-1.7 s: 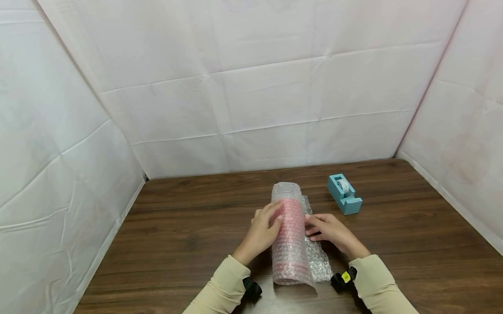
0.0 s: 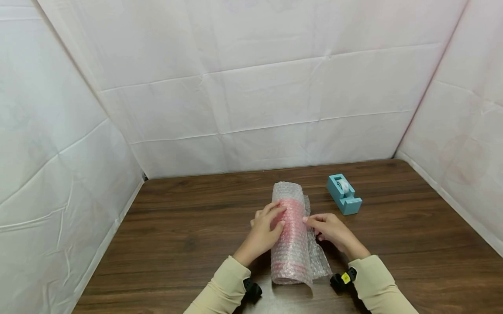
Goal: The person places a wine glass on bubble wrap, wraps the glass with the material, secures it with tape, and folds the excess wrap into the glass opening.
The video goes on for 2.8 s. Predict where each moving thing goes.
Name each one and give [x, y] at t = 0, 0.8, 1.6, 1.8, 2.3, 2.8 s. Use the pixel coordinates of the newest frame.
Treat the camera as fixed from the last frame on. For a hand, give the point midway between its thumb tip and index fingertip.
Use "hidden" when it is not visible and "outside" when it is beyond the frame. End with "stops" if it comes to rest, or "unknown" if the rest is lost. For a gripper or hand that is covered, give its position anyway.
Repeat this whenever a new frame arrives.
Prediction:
bubble-wrapped red wine glass: [290, 234] [281, 234] [270, 238] [268, 237] [264, 237] [260, 239]
left hand: [286, 213] [274, 207] [263, 211] [259, 211] [252, 211] [250, 216]
right hand: [304, 218] [300, 216] [284, 212] [281, 212] [268, 212] [261, 217]

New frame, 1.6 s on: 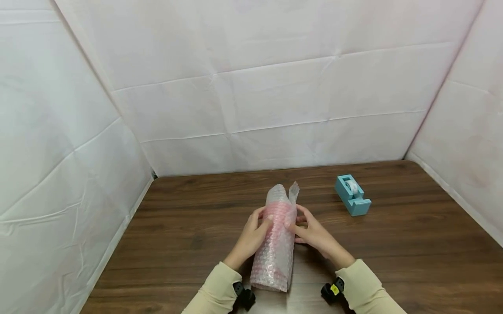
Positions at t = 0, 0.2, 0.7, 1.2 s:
left hand: [271, 210] [267, 210] [259, 210] [257, 215]
right hand: [292, 212] [289, 211] [275, 212] [268, 216]

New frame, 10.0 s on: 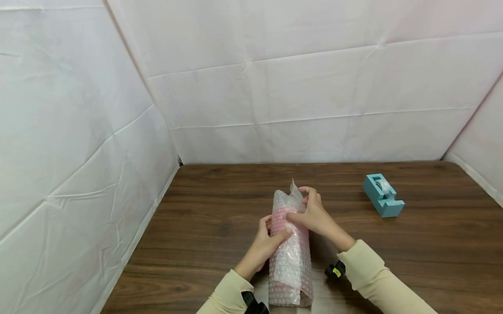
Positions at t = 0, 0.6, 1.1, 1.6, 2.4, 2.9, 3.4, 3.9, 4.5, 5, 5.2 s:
bubble-wrapped red wine glass: [290, 246] [291, 246] [292, 246] [294, 240] [297, 226] [299, 214] stops
left hand: [282, 220] [283, 220] [284, 221] [286, 215] [290, 203] [292, 199] [294, 202] stops
right hand: [294, 200] [299, 202] [300, 210] [295, 205] [304, 191] [310, 190] [310, 194] [310, 194] [312, 203] [307, 208] [306, 211]

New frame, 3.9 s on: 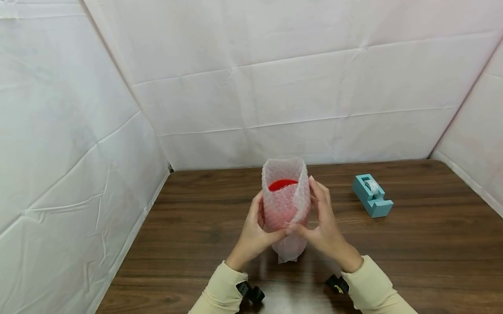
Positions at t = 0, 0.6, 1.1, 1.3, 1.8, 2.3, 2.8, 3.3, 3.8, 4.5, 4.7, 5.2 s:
bubble-wrapped red wine glass: [286, 211] [285, 212] [286, 213] [287, 215] [288, 218] [289, 223] [289, 223] [288, 222] [288, 224] [289, 219] [290, 219] [288, 226]
left hand: [282, 207] [282, 207] [282, 208] [283, 209] [286, 212] [288, 214] [287, 213] [287, 213] [288, 214] [283, 209] [284, 210] [272, 212]
right hand: [298, 198] [300, 207] [295, 212] [294, 216] [298, 222] [303, 226] [300, 221] [295, 219] [298, 222] [298, 200] [298, 200] [292, 207]

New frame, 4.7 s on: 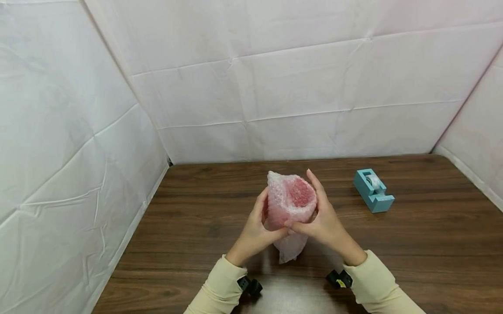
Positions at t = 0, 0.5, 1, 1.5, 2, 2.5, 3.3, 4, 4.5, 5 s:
bubble-wrapped red wine glass: [290, 215] [288, 222] [287, 228] [286, 230] [287, 230] [290, 218] [292, 212] stops
left hand: [284, 205] [272, 209] [284, 224] [279, 233] [282, 226] [283, 205] [289, 208] stops
right hand: [298, 195] [292, 203] [288, 207] [285, 211] [286, 211] [295, 198] [297, 195] [299, 196] [298, 200] [299, 195]

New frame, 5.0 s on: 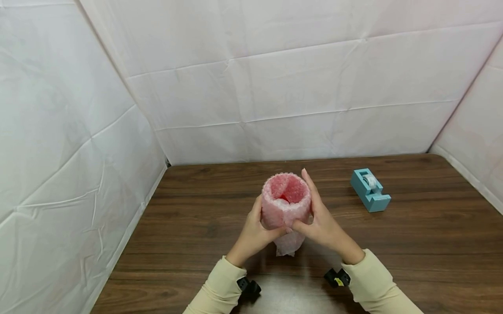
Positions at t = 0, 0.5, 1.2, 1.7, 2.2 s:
bubble-wrapped red wine glass: [286, 210] [284, 203] [284, 187] [280, 185] [280, 184]
left hand: [284, 207] [282, 200] [280, 184] [274, 181] [274, 179]
right hand: [296, 195] [297, 189] [296, 173] [290, 170] [291, 171]

